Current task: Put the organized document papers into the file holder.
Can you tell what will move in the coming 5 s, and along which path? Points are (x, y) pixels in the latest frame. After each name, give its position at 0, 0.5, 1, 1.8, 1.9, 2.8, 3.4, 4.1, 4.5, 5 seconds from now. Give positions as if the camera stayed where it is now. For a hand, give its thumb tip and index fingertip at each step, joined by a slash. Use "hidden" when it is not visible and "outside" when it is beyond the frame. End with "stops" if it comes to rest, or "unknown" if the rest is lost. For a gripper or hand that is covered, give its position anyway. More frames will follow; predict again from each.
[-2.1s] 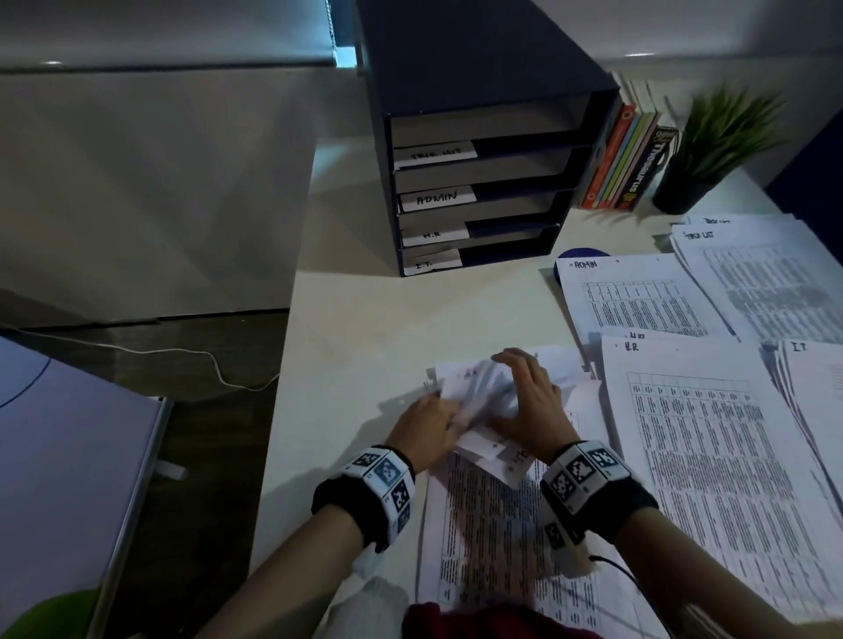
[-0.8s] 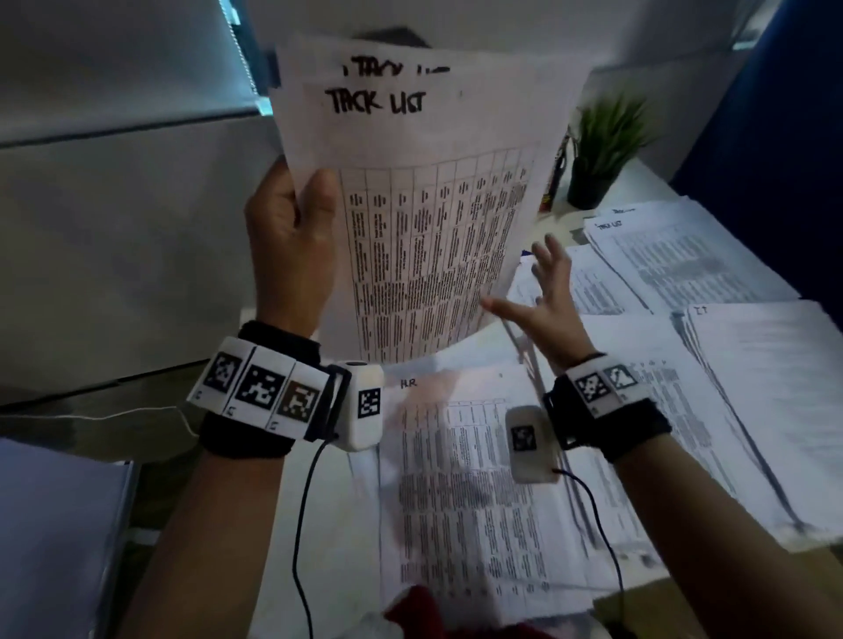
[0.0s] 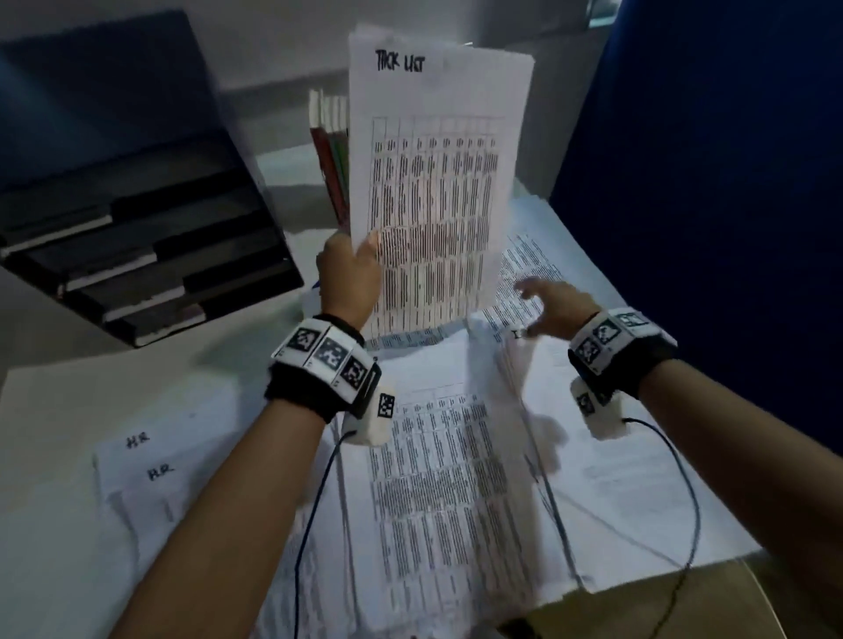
task list sheets: (432, 191) (478, 244) (517, 276) (532, 267) stops
HR sheets: (198, 501) (198, 501) (198, 501) (198, 501) (198, 501) (198, 501) (192, 441) (198, 448) (239, 444) (226, 452)
admin sheets: (275, 573) (275, 573) (275, 573) (275, 573) (275, 573) (275, 573) (237, 599) (188, 613) (158, 624) outside
left hand: (371, 228)/(374, 231) (443, 264)/(443, 255) (484, 306)/(458, 293) (184, 424)/(196, 417) (171, 458)/(178, 442) (132, 477)/(153, 482) (108, 468)/(131, 435) (137, 455)/(169, 465) (188, 465)/(200, 440) (178, 483)/(182, 482)
right hand: (523, 336)/(515, 287) (543, 359)/(523, 343) (561, 399)/(537, 336) (312, 463)/(301, 436) (285, 503)/(274, 467) (236, 536)/(209, 474) (199, 514)/(191, 505) (209, 545)/(181, 531) (219, 535)/(197, 522) (198, 526)/(193, 523)

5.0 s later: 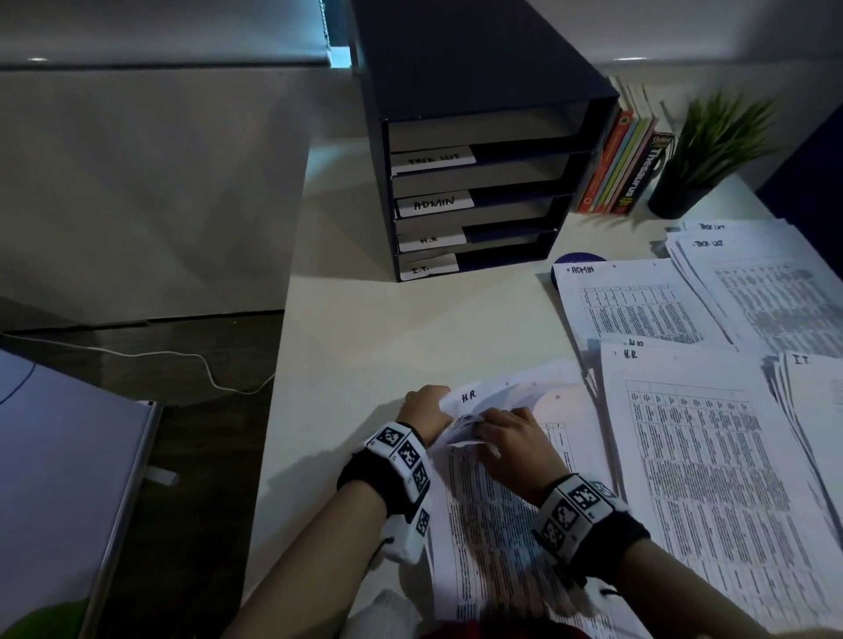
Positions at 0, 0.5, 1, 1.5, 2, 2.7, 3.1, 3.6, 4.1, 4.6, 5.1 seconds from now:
HR sheets: (511, 393) (456, 387) (451, 376) (456, 381) (434, 276) (542, 202) (538, 478) (501, 510) (496, 515) stops
left hand: (450, 409)/(448, 410) (390, 377)/(405, 344) (383, 368)/(384, 348) (413, 403)/(399, 408) (364, 183)/(370, 192) (387, 265)/(415, 303) (401, 403)/(382, 358) (413, 395)/(422, 388) (427, 424)/(437, 388) (425, 416)/(433, 396) (398, 401)/(393, 362)
right hand: (484, 452)/(470, 448) (464, 440)/(450, 428) (451, 442)/(449, 433) (452, 427)/(454, 423) (467, 404)/(470, 398) (619, 37)/(596, 70) (476, 325)/(478, 339) (446, 418)/(442, 415) (418, 388)/(449, 419) (415, 406)/(452, 420) (447, 400)/(439, 419)

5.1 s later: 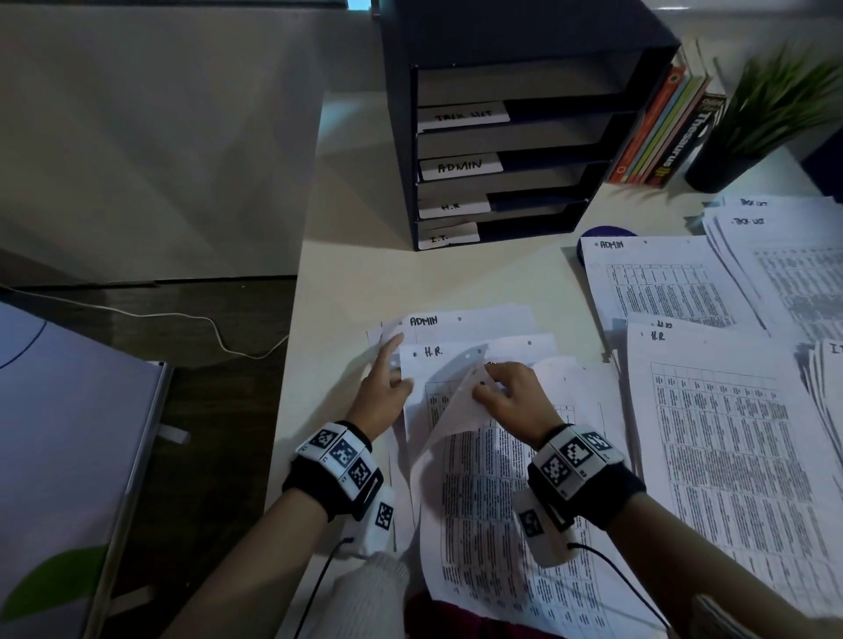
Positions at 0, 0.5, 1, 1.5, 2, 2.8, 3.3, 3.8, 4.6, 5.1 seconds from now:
HR sheets: (514, 494) (510, 476) (485, 331) (562, 219) (571, 316) (726, 451) hidden hidden hidden hidden
admin sheets: (468, 324) (468, 324) (468, 324) (468, 324) (468, 324) (468, 324) (468, 324) (567, 487) (506, 473) (485, 466)
left hand: (415, 375)/(410, 335) (405, 314)/(413, 325) (463, 207)/(457, 239) (452, 190)/(465, 168) (507, 295)/(505, 268) (647, 408)/(627, 367) (537, 395)/(463, 363) (462, 382)/(470, 375) (417, 331)/(403, 313) (440, 345)/(440, 367)
right hand: (468, 377)/(457, 395) (481, 383)/(468, 383) (491, 256)/(491, 252) (715, 205)/(809, 153) (659, 329)/(657, 317) (840, 449)/(840, 439) (672, 450)/(651, 420) (571, 437)/(558, 362) (480, 407)/(478, 405) (481, 419)/(466, 390)

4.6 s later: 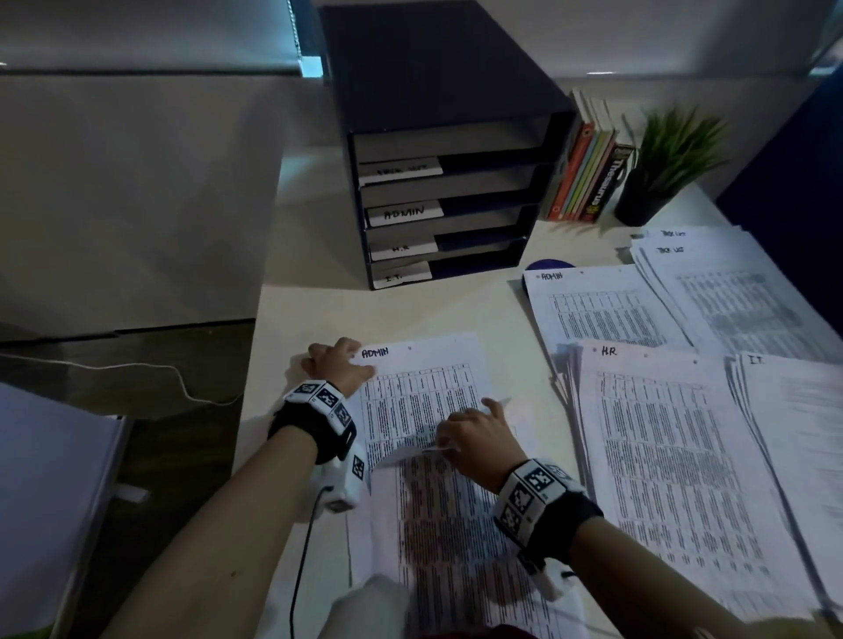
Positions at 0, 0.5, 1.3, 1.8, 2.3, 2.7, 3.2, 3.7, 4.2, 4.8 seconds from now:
admin sheets: (454, 501) (436, 500) (446, 501) (469, 347) (519, 342) (627, 199) (739, 189) (649, 288) (681, 333) hidden
thick HR paper stack: (672, 461) (672, 461) (672, 461) (672, 461) (672, 461) (672, 461) (675, 477) (735, 475) (753, 478) (693, 475)
left hand: (374, 367)/(361, 350) (391, 379)/(394, 401) (397, 391)/(401, 393) (393, 294)/(390, 280) (441, 330)/(412, 295) (514, 212)/(466, 192) (599, 204)/(578, 190) (557, 281)/(544, 266) (603, 315)/(572, 315) (581, 390)/(577, 383)
right hand: (435, 437)/(434, 435) (438, 450)/(420, 422) (435, 385)/(433, 363) (538, 304)/(605, 276) (568, 333)/(558, 323) (625, 382)/(616, 324) (636, 408)/(620, 370) (693, 461)/(696, 443) (704, 397)/(693, 404) (697, 367)/(699, 348)

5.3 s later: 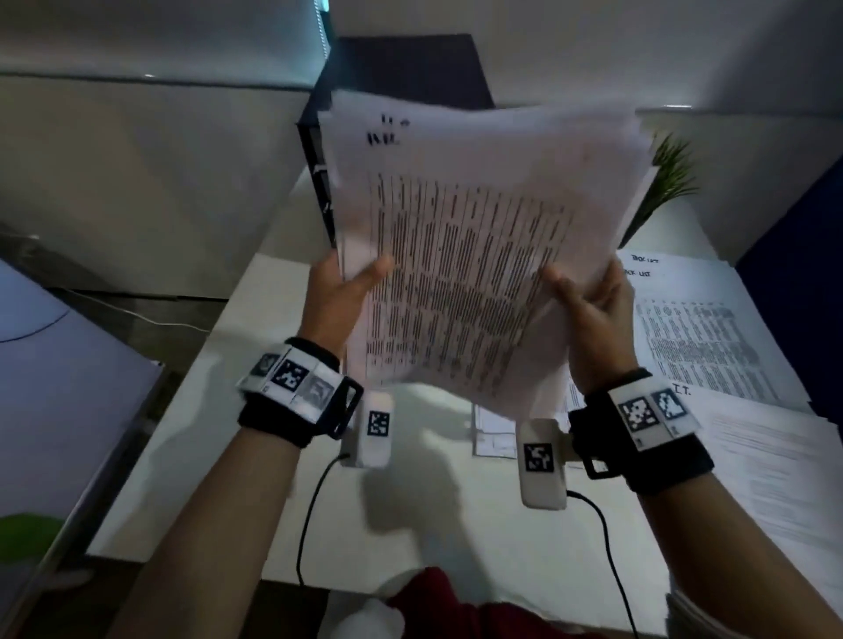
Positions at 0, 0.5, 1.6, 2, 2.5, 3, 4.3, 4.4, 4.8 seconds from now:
thick HR paper stack: (474, 257) (353, 294) (364, 305) (377, 279) (403, 249) (397, 220) hidden hidden hidden
thick admin paper stack: (498, 432) (498, 432) (498, 432) (498, 432) (498, 432) (498, 432) (522, 321) (531, 323) (558, 326)
left hand: (390, 252)/(382, 234) (317, 278)/(325, 272) (327, 299)/(328, 296) (337, 276)/(340, 277) (371, 256)/(366, 269) (350, 236)/(356, 232) (479, 337)/(450, 337) (499, 342)/(463, 342) (509, 346)/(471, 343)
right hand: (545, 266)/(564, 242) (456, 309)/(469, 303) (443, 325)/(443, 325) (453, 317)/(457, 310) (479, 282)/(475, 272) (467, 242)/(469, 231) (558, 375)/(564, 363) (554, 379)/(559, 363) (559, 395)/(559, 361)

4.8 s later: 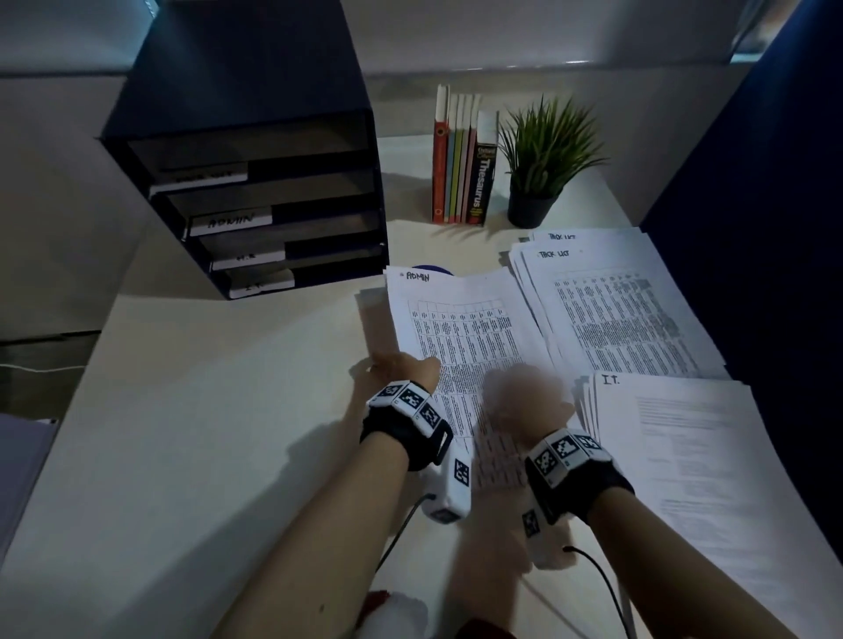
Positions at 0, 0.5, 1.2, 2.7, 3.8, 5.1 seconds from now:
thick admin paper stack: (468, 369) (469, 344) (394, 323) (310, 284) (325, 251) hidden
left hand: (433, 364)/(392, 365) (438, 346)/(423, 334) (316, 311)/(295, 280) (213, 264)/(206, 274) (238, 232)/(213, 215) (258, 248)/(277, 238)
right hand: (492, 407)/(488, 368) (490, 387)/(494, 363) (468, 338)/(478, 302) (362, 309)/(355, 306) (375, 270)/(361, 259) (374, 230)/(363, 215)

